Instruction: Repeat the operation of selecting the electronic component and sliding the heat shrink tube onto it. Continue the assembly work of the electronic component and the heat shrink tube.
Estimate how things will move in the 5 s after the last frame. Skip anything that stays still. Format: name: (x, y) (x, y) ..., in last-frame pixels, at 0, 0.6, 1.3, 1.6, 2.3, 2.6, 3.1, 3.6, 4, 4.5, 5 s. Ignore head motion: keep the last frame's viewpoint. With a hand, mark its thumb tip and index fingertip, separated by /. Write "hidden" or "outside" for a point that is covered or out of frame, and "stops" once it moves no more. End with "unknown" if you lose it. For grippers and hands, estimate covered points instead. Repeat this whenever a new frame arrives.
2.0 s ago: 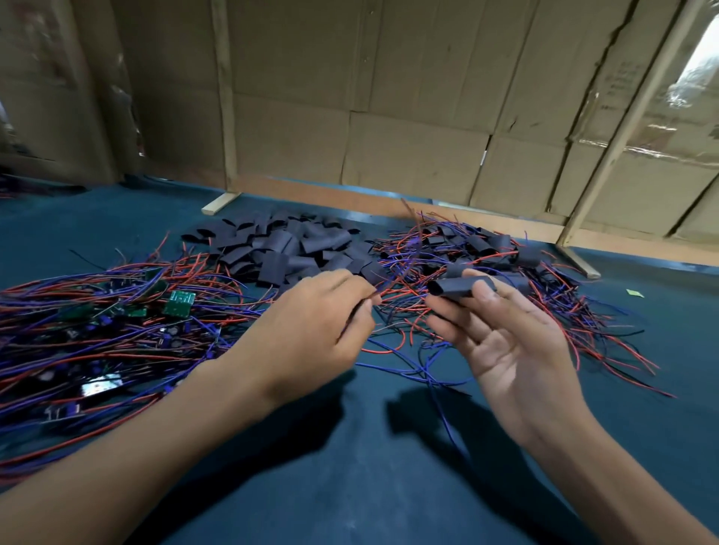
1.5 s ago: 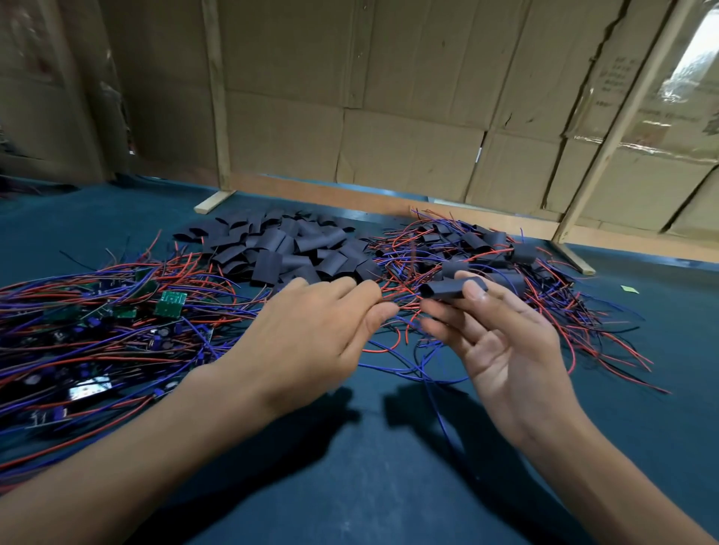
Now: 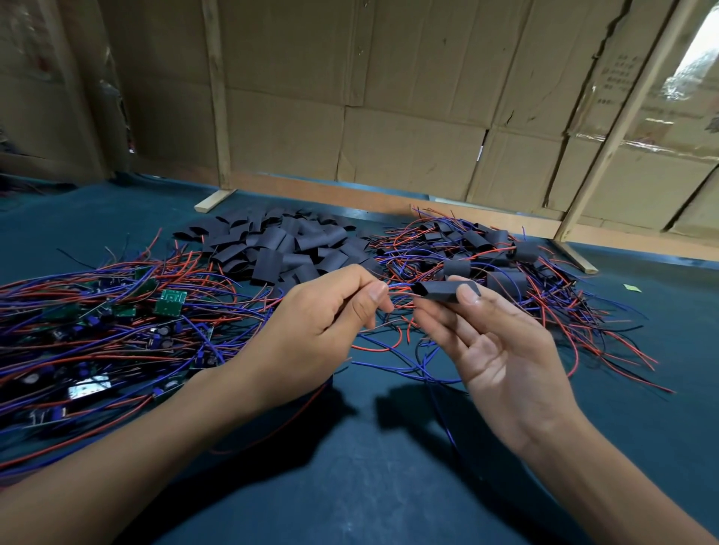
black heat shrink tube: (445, 290) (442, 292) (442, 291) (439, 293) (423, 303) (429, 309) (478, 284) (445, 307) (437, 329) (435, 333) (540, 284)
small circuit board with wires: (384, 292) (385, 293) (386, 288) (392, 295) (388, 308) (381, 315) (347, 339) (360, 307) (397, 318) (407, 317) hidden
left hand: (380, 286)/(389, 310) (379, 288)/(389, 309) (371, 281)/(372, 292) (377, 293)/(377, 295) (384, 304)/(386, 299) (404, 342)/(397, 299) (375, 354)/(362, 348) (373, 306)/(390, 249) (394, 328)/(396, 310) (399, 323)/(404, 309) (263, 300)/(232, 288)
right hand: (457, 296)/(446, 286) (455, 297)/(450, 292) (450, 297)/(444, 296) (451, 298)/(436, 290) (436, 309)/(421, 297) (440, 318)/(443, 312) (487, 296)/(486, 284) (440, 330)/(445, 285) (433, 344)/(432, 299) (428, 344)/(422, 304) (530, 314)/(562, 259)

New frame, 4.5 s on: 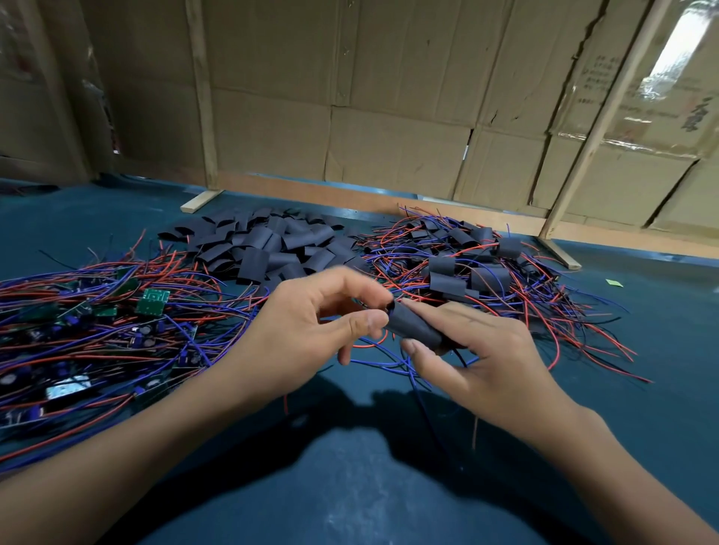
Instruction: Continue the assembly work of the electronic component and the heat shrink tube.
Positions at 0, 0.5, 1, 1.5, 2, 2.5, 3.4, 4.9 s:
black heat shrink tube: (413, 325) (521, 279) (520, 297) (519, 324) stops
small circuit board with wires: hidden hidden hidden (418, 363) (410, 304) (406, 307) (486, 252) (491, 307)
black heat shrink tube: hidden hidden hidden hidden hidden (304, 291) (373, 333) (347, 406)
left hand: (380, 316)/(385, 303) (247, 298)/(217, 287) (252, 273)/(256, 270) (401, 334)/(416, 344) (291, 275)/(286, 235) (292, 288)/(311, 257) (354, 332)/(382, 335) (356, 418)/(364, 394)
right hand: (410, 338)/(404, 299) (513, 308)/(543, 253) (449, 314)/(452, 275) (364, 375)/(367, 365) (445, 282)/(419, 286) (409, 324)/(399, 298) (492, 259)/(485, 244) (449, 311)/(501, 350)

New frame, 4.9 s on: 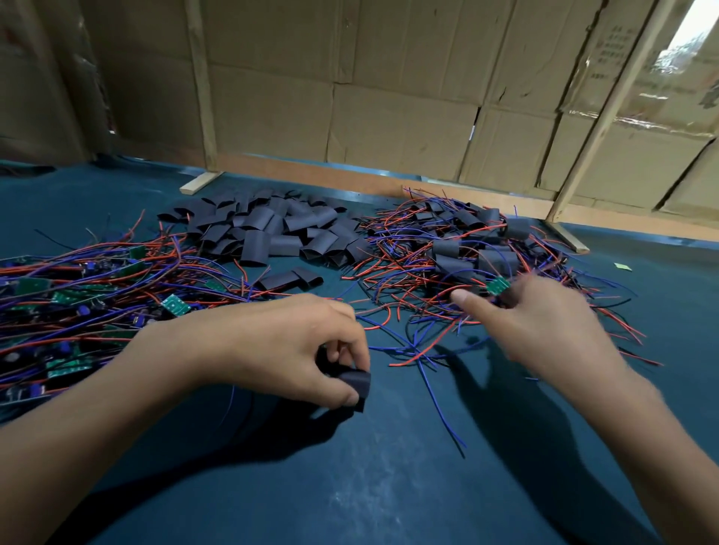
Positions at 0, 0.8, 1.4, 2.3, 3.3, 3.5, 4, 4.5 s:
small circuit board with wires: (499, 287) (428, 345) (435, 334) (454, 327) (438, 307) (422, 306) (401, 306) (397, 305)
black heat shrink tube: (352, 385) (353, 344) (368, 329) (336, 288) (341, 288) (365, 302) (376, 309) (376, 309)
left hand: (361, 397)/(369, 373) (363, 361)/(368, 333) (372, 346)/(380, 313) (344, 292)/(353, 287) (343, 295)/(350, 271) (369, 307)/(375, 282) (375, 315)/(383, 288) (376, 317)/(384, 285)
right hand: (455, 291)/(508, 331) (406, 351)/(410, 352) (400, 341)/(402, 344) (441, 348)/(435, 331) (433, 315)/(428, 291) (414, 322)/(424, 291) (412, 326)/(414, 306) (408, 324)/(409, 309)

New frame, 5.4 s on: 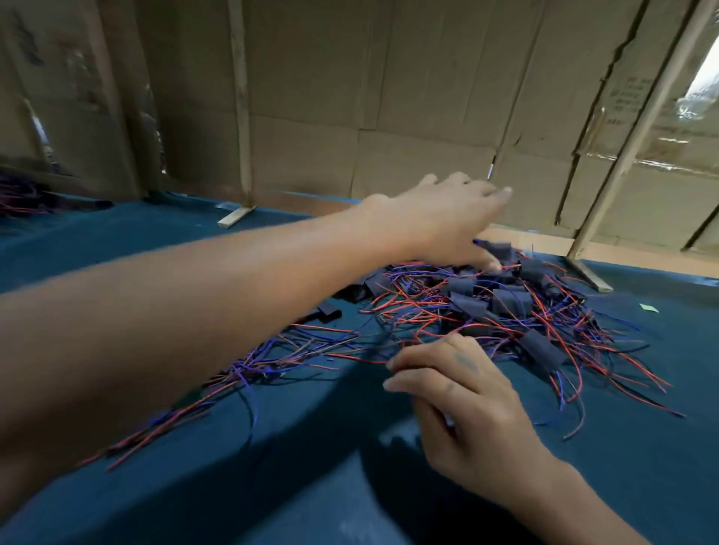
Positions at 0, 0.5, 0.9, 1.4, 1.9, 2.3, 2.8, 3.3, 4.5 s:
black heat shrink tube: (327, 310) (334, 306) (431, 328) (452, 331) (446, 335) (445, 329) (437, 320) (509, 296) (494, 300)
small circuit board with wires: hidden hidden hidden hidden (253, 339) (241, 277) (351, 281) (397, 326) (417, 325)
left hand: (496, 257)/(495, 198) (332, 302)/(325, 303) (442, 337)/(432, 330) (306, 323)/(297, 310) (260, 347)/(241, 322) (279, 261)/(269, 254) (369, 173)/(389, 199) (420, 315)/(428, 326) (417, 335)/(415, 337)
right hand: (420, 377)/(394, 380) (428, 366)/(405, 366) (443, 319)/(442, 291) (447, 321)/(454, 299) (434, 330)/(441, 309) (441, 325)/(448, 304) (455, 317)/(436, 294) (522, 282)/(493, 280) (498, 294)/(483, 293)

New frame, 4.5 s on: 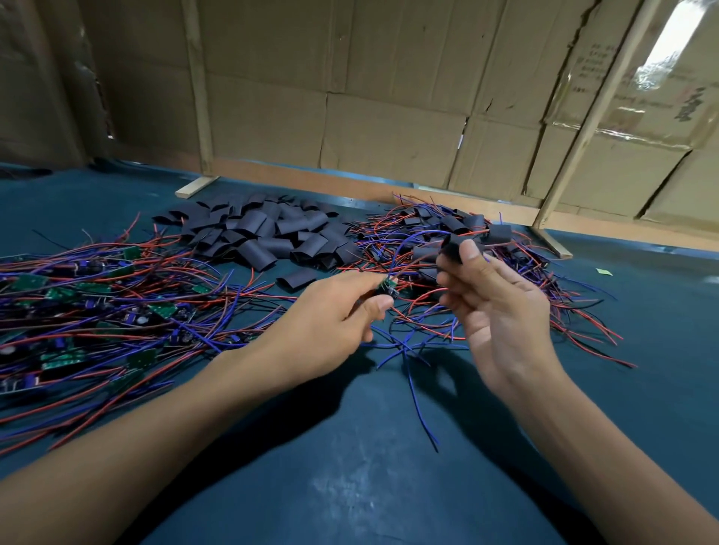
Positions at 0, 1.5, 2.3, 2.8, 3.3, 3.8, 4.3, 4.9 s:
black heat shrink tube: (461, 248) (406, 282) (480, 283) (480, 290) (480, 299) stops
black heat shrink tube: (298, 279) (298, 279) (298, 279) (298, 279) (298, 279) (305, 283) (303, 275) (308, 257)
small circuit board with wires: hidden hidden hidden (297, 264) (434, 345) (441, 309) (414, 329) (451, 298)
left hand: (387, 296)/(385, 299) (401, 300)/(378, 292) (269, 283)/(241, 275) (297, 234)/(296, 234) (437, 327)/(458, 308) (321, 289)/(314, 279) (303, 289)/(318, 244) (301, 275)/(322, 235)
right hand: (466, 250)/(452, 252) (401, 279)/(392, 296) (489, 284)/(483, 291) (437, 272)/(431, 289) (399, 337)/(379, 340) (443, 269)/(433, 278) (472, 254)/(489, 302) (440, 301)/(427, 284)

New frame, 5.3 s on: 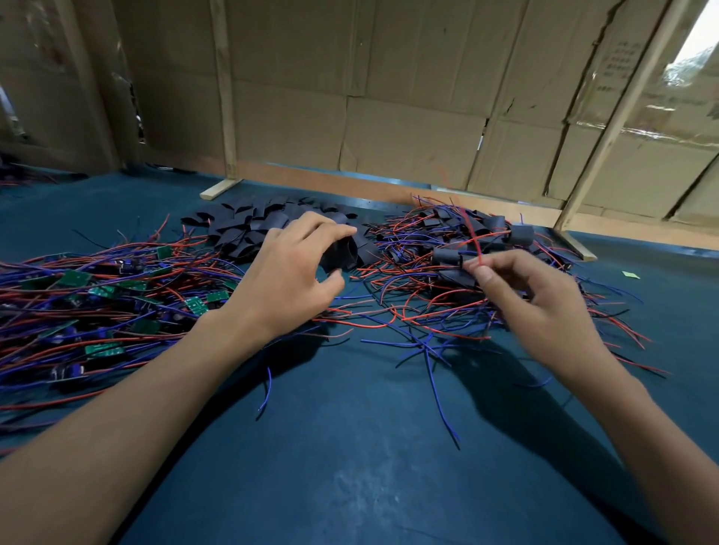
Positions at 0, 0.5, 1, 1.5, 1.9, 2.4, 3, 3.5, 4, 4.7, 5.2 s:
black heat shrink tube: (339, 254) (345, 255) (345, 256) (341, 254) (342, 259) (358, 285) (366, 290) (368, 290) (368, 289) (373, 289) (376, 283)
small circuit board with wires: (485, 294) (445, 336) (456, 329) (454, 318) (488, 293) (502, 270) (506, 269) (509, 265) (510, 265) (511, 265) (488, 283)
left hand: (334, 273)/(351, 230) (341, 274)/(356, 230) (341, 275)/(356, 231) (336, 272)/(352, 229) (335, 278)/(355, 237) (353, 301)/(380, 262) (354, 307)/(388, 271) (357, 304)/(388, 271) (353, 300)/(386, 268) (360, 301)/(395, 265) (366, 298)/(393, 258)
right hand: (478, 275)/(470, 275) (472, 290)/(464, 281) (431, 333)/(431, 328) (453, 325)/(451, 311) (492, 296)/(479, 287) (495, 258)/(492, 273) (494, 256)/(495, 276) (501, 250)/(502, 273) (504, 251)/(505, 274) (508, 248)/(506, 268) (458, 288)/(452, 281)

